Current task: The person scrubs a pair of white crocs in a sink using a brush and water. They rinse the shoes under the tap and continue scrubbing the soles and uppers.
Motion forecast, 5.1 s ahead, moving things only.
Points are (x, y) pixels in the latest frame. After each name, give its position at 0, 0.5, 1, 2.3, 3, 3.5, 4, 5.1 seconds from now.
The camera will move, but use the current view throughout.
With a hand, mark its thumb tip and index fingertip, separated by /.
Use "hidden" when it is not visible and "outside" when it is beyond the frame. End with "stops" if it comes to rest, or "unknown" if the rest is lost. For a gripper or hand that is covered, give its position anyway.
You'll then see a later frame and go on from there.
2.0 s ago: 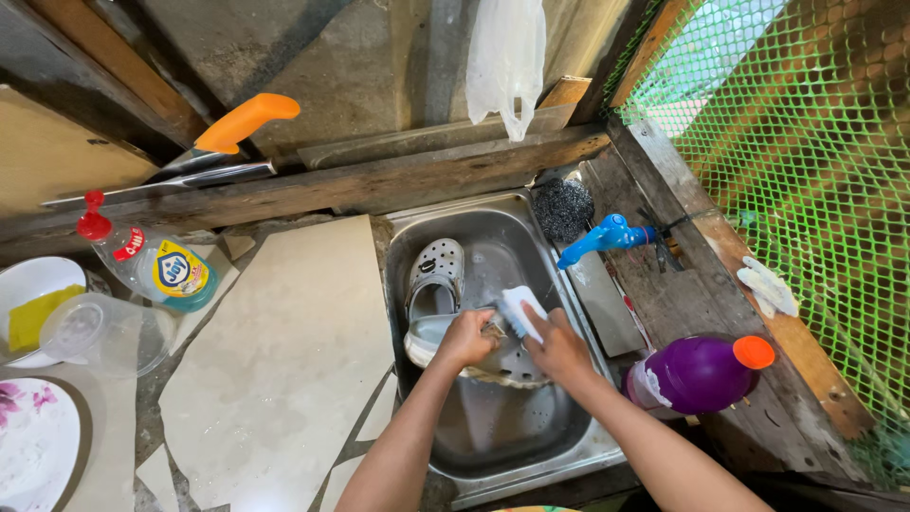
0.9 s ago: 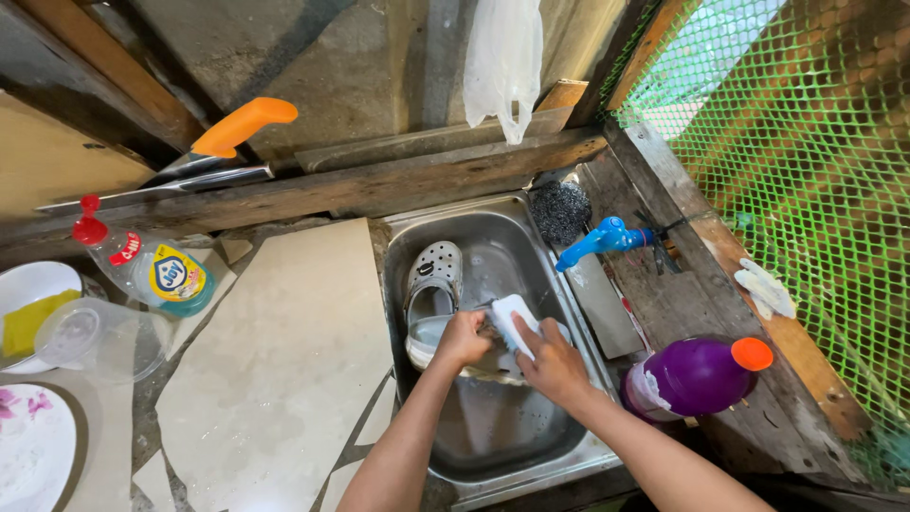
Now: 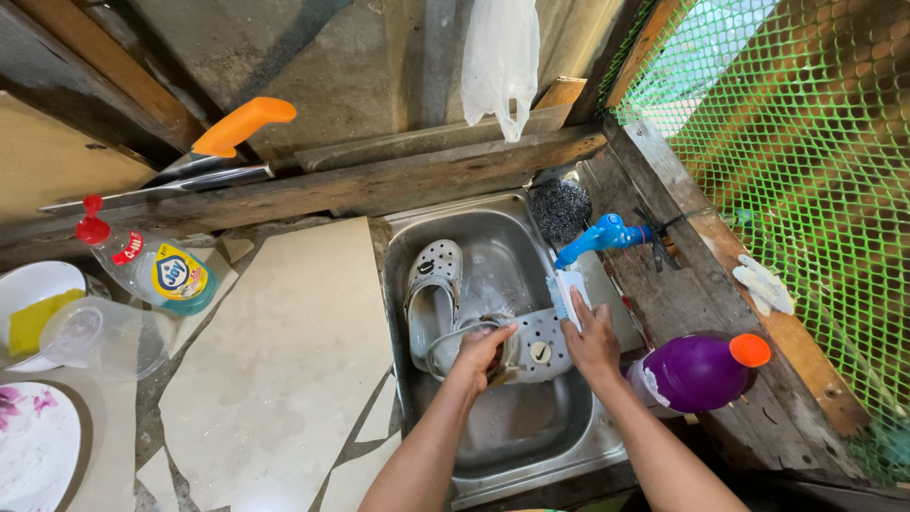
white croc clog: (508, 348) (507, 339) (480, 311) (487, 310) (483, 313) (497, 323) (503, 325) (502, 303)
white scrub brush with blue bristles: (570, 299) (578, 299) (532, 309) (522, 302) (515, 316) (567, 287) (557, 308) (549, 294)
left hand: (515, 326)/(509, 333) (521, 328)/(518, 326) (508, 309)/(508, 297) (496, 305)/(489, 300) (479, 305)/(481, 304) (483, 313)/(489, 306) (505, 350)/(473, 360) (513, 305)/(479, 288)
right hand: (565, 324)/(574, 289) (570, 328)/(580, 288) (534, 341)/(528, 299) (528, 339)/(520, 296) (525, 353)/(513, 311) (562, 304)/(573, 272) (557, 328)/(553, 294) (544, 315)/(557, 279)

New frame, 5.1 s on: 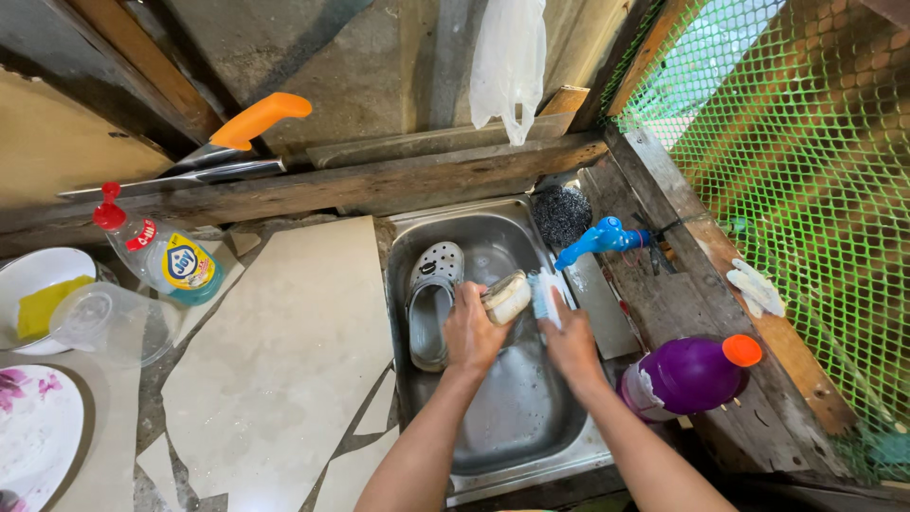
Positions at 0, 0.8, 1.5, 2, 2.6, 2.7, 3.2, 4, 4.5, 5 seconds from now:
white croc clog: (502, 304) (487, 310) (482, 320) (486, 328) (478, 332) (482, 326) (472, 331) (468, 327) (471, 325) (470, 319)
white scrub brush with blue bristles: (547, 299) (509, 282) (485, 306) (509, 293) (492, 301) (504, 292) (477, 299) (490, 297) (513, 311) (521, 312)
left hand: (513, 307)/(480, 289) (495, 318)/(467, 275) (492, 337)/(473, 311) (487, 353)/(470, 306) (480, 345)/(460, 308) (477, 344)/(460, 302) (468, 338)/(456, 299) (457, 335)/(449, 299) (458, 329)/(444, 296) (458, 328)/(439, 291)
right hand: (542, 319)/(555, 284) (510, 323)/(509, 272) (500, 351)/(485, 303) (515, 318)/(508, 279) (502, 330)/(493, 291) (509, 311)/(504, 276) (493, 334)/(483, 298) (501, 318)/(495, 285) (519, 328)/(515, 303) (524, 324)/(520, 310)

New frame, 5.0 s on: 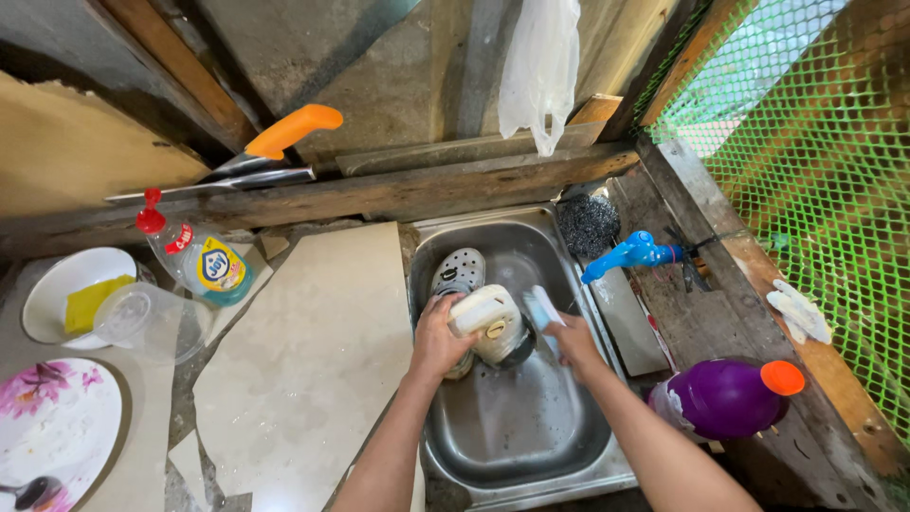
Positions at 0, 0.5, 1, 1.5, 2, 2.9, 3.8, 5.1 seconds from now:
white croc clog: (492, 324) (510, 325) (535, 313) (529, 334) (559, 333) (561, 342) (525, 328) (516, 334)
white scrub brush with blue bristles: (545, 319) (586, 311) (567, 301) (568, 318) (605, 324) (606, 297) (583, 332) (539, 287)
left hand: (479, 333)/(462, 295) (501, 329)/(488, 290) (529, 320)/(513, 281) (516, 329)/(508, 291) (577, 320)/(570, 284) (582, 313)/(583, 285) (544, 346)/(509, 267) (532, 334)/(515, 289)
right hand: (547, 331)/(543, 317) (592, 324)/(587, 317) (563, 329)/(574, 295) (567, 336)/(569, 308) (601, 339)/(595, 326) (607, 323)/(616, 295) (582, 357)/(588, 322) (546, 320)/(539, 277)

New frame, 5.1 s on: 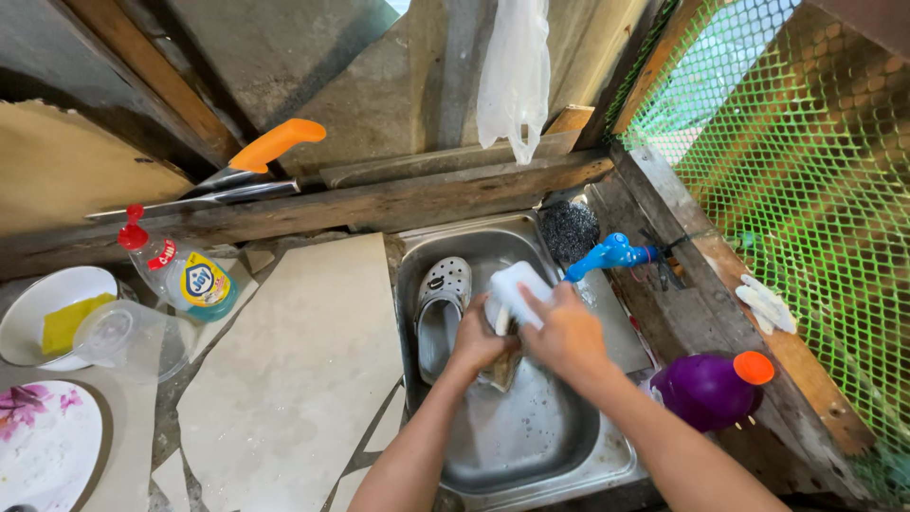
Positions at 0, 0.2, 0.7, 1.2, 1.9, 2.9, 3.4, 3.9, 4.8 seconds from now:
white croc clog: (500, 338) (498, 330) (495, 337) (489, 345) (490, 334) (529, 327) (543, 330) (552, 335) (560, 335)
white scrub brush with blue bristles: (520, 292) (519, 286) (513, 309) (515, 318) (531, 321) (556, 316) (578, 306) (590, 292) (603, 292)
left hand: (516, 338)/(498, 295) (517, 333)/(498, 288) (513, 347)/(501, 288) (491, 359)/(481, 312) (497, 331)/(476, 290) (529, 256)/(523, 259) (550, 259)/(545, 260) (558, 262)/(555, 261) (568, 277)/(572, 267)
right hand: (528, 323)/(520, 282) (525, 324)/(516, 283) (524, 341)/(519, 299) (519, 338)/(513, 304) (532, 338)/(530, 310) (555, 337)/(567, 303) (576, 329)/(584, 300) (586, 307)/(591, 287) (599, 309)/(604, 287)

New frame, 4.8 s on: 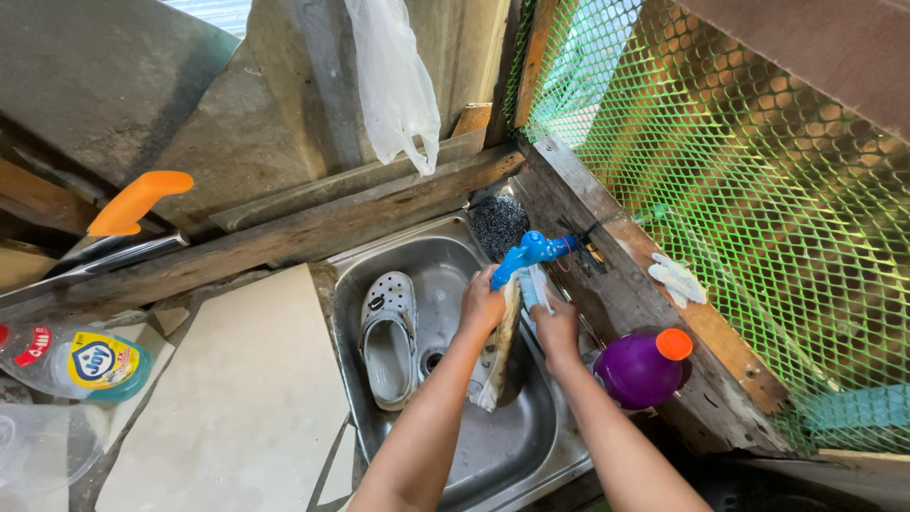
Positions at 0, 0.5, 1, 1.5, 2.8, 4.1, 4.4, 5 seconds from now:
white croc clog: (500, 341) (493, 343) (490, 343) (475, 345) (423, 342) (422, 365) (421, 364) (420, 350)
white scrub brush with blue bristles: (535, 290) (524, 294) (515, 299) (496, 309) (471, 344) (478, 338) (481, 342) (478, 354)
left hand: (498, 281)/(501, 269) (487, 270)/(490, 270) (477, 265)/(477, 266) (476, 283)/(456, 272) (403, 312)/(377, 307) (394, 346)/(372, 335) (393, 347)/(372, 336) (392, 326)/(367, 320)
right hand: (533, 308)/(535, 284) (523, 311)/(523, 287) (514, 317)/(521, 285) (493, 330)/(500, 302) (470, 364)/(477, 335) (478, 357)/(485, 331) (479, 365)/(487, 335) (474, 380)/(482, 344)

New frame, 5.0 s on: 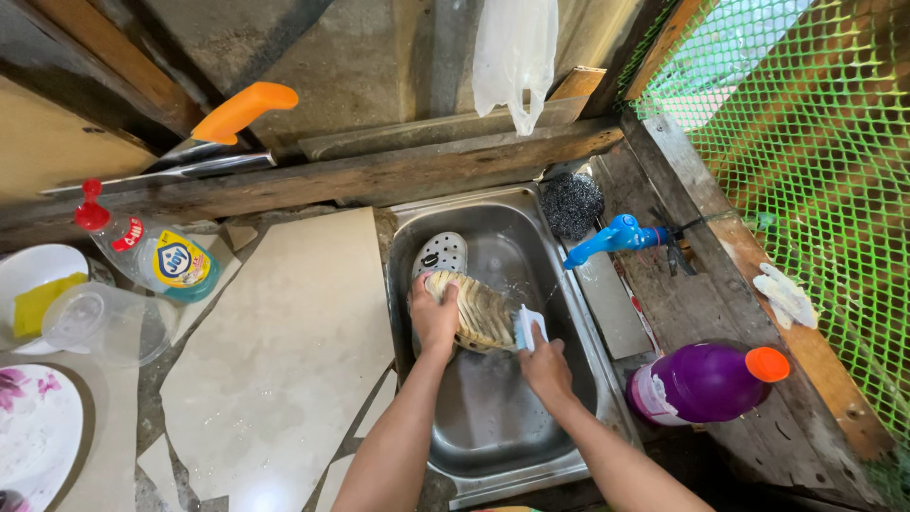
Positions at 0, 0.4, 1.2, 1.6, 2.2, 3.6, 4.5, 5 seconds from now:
white croc clog: (476, 313) (490, 307) (509, 293) (517, 292) (523, 290) (471, 327) stops
white scrub brush with blue bristles: (529, 329) (529, 313) (537, 303) (542, 298) (551, 301) (514, 338) (529, 345) (515, 328)
left hand: (454, 284)/(429, 273) (486, 274)/(463, 256) (513, 254)/(492, 235) (519, 247)/(502, 233) (528, 260)/(505, 236) (451, 303)/(420, 292) (453, 311)/(425, 295) (456, 313)/(430, 294)
right hand: (521, 352)/(534, 319) (524, 336)/(536, 306) (528, 332)/(546, 295) (534, 327)/(549, 289) (545, 316)/(549, 302) (514, 364)/(526, 331) (524, 371)/(537, 336) (514, 352)/(525, 319)

